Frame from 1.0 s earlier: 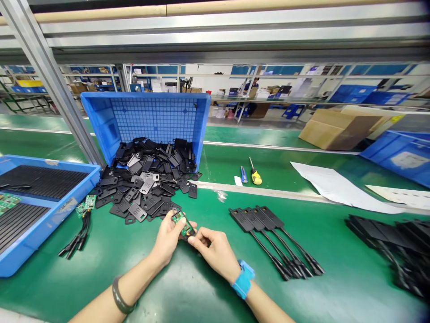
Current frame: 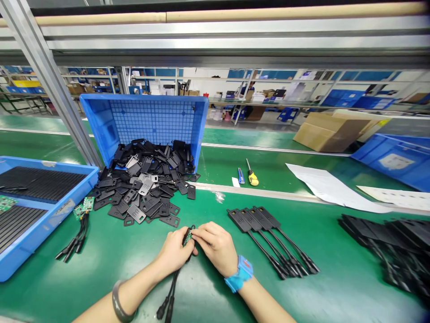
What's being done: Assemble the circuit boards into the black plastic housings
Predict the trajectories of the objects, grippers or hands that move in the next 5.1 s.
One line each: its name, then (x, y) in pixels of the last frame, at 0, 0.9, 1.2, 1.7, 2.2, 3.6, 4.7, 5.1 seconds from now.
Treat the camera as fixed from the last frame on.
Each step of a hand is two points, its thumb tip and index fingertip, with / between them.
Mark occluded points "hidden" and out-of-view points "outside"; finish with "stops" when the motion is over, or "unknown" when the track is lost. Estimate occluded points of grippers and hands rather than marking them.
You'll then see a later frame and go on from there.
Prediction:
green circuit board with black cables: (188, 237) (185, 235) (185, 226) (187, 224) (191, 227) hidden hidden hidden
black plastic housing base: (187, 235) (184, 234) (185, 225) (187, 221) (191, 224) (193, 222) hidden hidden
black plastic housing cover: (191, 192) (191, 192) (191, 192) (188, 188) (200, 224) (196, 221) (231, 221) (231, 221)
green circuit board with black cables: (88, 205) (88, 205) (88, 205) (88, 205) (88, 205) (88, 205) (97, 200) (101, 198)
left hand: (193, 240)/(194, 244) (193, 239)/(193, 240) (195, 230)/(191, 231) (196, 234)/(192, 223) (201, 244)/(199, 230) (207, 249)/(199, 219) unknown
right hand: (194, 234)/(190, 234) (193, 232)/(194, 237) (214, 197)/(216, 197) (187, 193)/(191, 186) (207, 211)/(205, 211) (195, 226)/(195, 212) (201, 236)/(193, 229) (194, 240)/(185, 236)

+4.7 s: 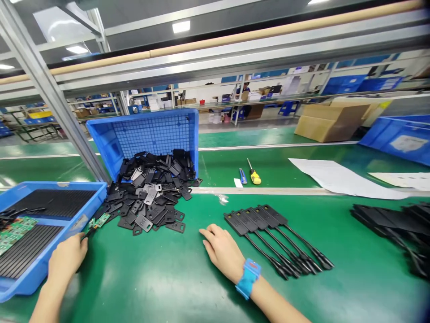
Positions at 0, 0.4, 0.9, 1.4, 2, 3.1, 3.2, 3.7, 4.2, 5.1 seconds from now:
green circuit board with black cables: (108, 213) (111, 211) (208, 214) (206, 213) (206, 213) (201, 217) (199, 219) (195, 224) (191, 230) (189, 230)
black plastic housing base: hidden hidden hidden hidden (150, 174) (193, 217) (194, 220) (192, 224) (189, 228) (188, 228)
right hand: (207, 240)/(199, 234) (199, 244)/(192, 241) (210, 221)/(202, 225) (206, 226)/(200, 228) (205, 228)/(201, 229) (213, 226)/(210, 225) (213, 228)/(209, 227) (207, 233)/(202, 232) (200, 239)/(205, 249) (197, 239)/(201, 251)

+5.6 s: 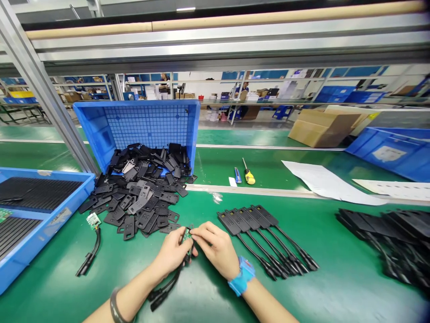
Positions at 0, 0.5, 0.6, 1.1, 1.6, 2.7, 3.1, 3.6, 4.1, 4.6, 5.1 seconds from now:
black plastic housing base: (185, 235) (186, 239) (187, 239) (186, 239) (187, 241) (184, 233) (186, 227) (190, 233) (193, 233) (198, 226) hidden
black plastic housing cover: hidden hidden hidden (180, 191) (180, 191) (180, 187) (197, 204) (192, 231) (195, 231) (201, 225) (218, 221)
left hand: (195, 236)/(194, 238) (194, 244)/(195, 247) (193, 244)/(196, 247) (192, 245)/(195, 247) (191, 247)/(195, 249) (193, 239)/(190, 237) (196, 241)/(192, 228) (203, 253)/(201, 233) (203, 246)/(202, 236) (205, 255)/(195, 218) (200, 253)/(195, 220)
right hand: (196, 235)/(190, 235) (195, 238)/(189, 240) (194, 238)/(190, 241) (194, 239)/(189, 239) (194, 237)/(193, 241) (178, 190)/(180, 186) (197, 204)/(198, 193) (196, 225)/(196, 219) (200, 218)/(197, 227) (198, 229)/(198, 209) (217, 226)/(225, 210)

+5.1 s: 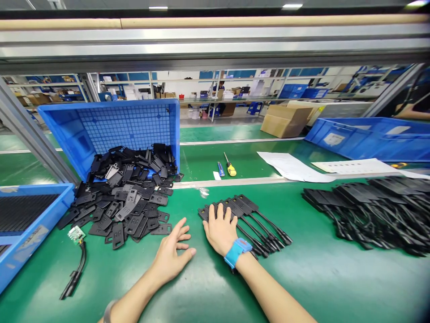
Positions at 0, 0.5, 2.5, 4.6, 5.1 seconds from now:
black plastic housing cover: (214, 211) (197, 224) hidden hidden hidden
black plastic housing cover: (206, 216) (193, 232) hidden hidden hidden
assembled black housing with cables: (224, 208) (201, 219) hidden hidden hidden
assembled black housing with cables: (234, 207) (205, 214) hidden hidden hidden
assembled black housing with cables: (251, 202) (251, 202) (251, 202) (251, 202) (312, 175)
left hand: (193, 250)/(185, 219) (192, 242)/(185, 216) (198, 252)/(204, 225) unknown
right hand: (206, 221)/(212, 205) (187, 242)/(200, 210) (269, 186)/(271, 182) (255, 191)/(256, 181) (298, 181)/(302, 175)

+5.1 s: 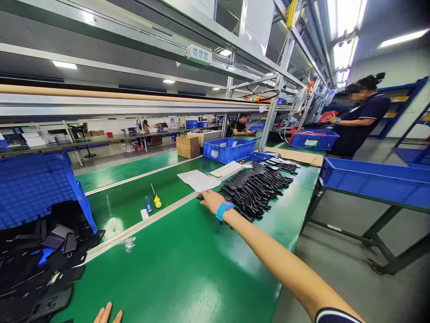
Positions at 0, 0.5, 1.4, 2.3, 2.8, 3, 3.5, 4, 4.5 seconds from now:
right hand: (201, 203)/(202, 197) (175, 246)/(172, 239) outside outside outside outside outside outside outside

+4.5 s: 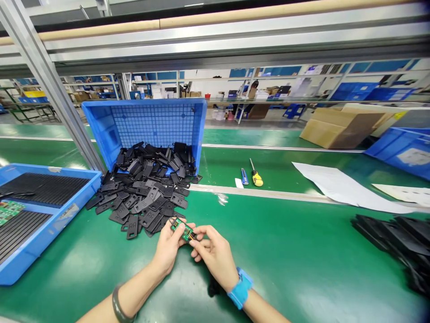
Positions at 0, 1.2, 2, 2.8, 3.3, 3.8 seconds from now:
green circuit board with black cables: (183, 231) (182, 234) (188, 234) (192, 241) (189, 234) (185, 228)
black plastic housing base: (181, 229) (181, 232) (188, 233) (191, 240) (189, 232) (185, 226)
left hand: (185, 223)/(185, 221) (184, 227)/(182, 222) (197, 235)/(196, 237) (197, 245)/(200, 246) (196, 234)/(195, 235) (195, 234)/(191, 226)
right hand: (191, 240)/(193, 235) (188, 242)/(189, 257) (197, 236)/(193, 237) (197, 237)/(196, 240) (213, 197)/(215, 196) (189, 199)/(184, 192)

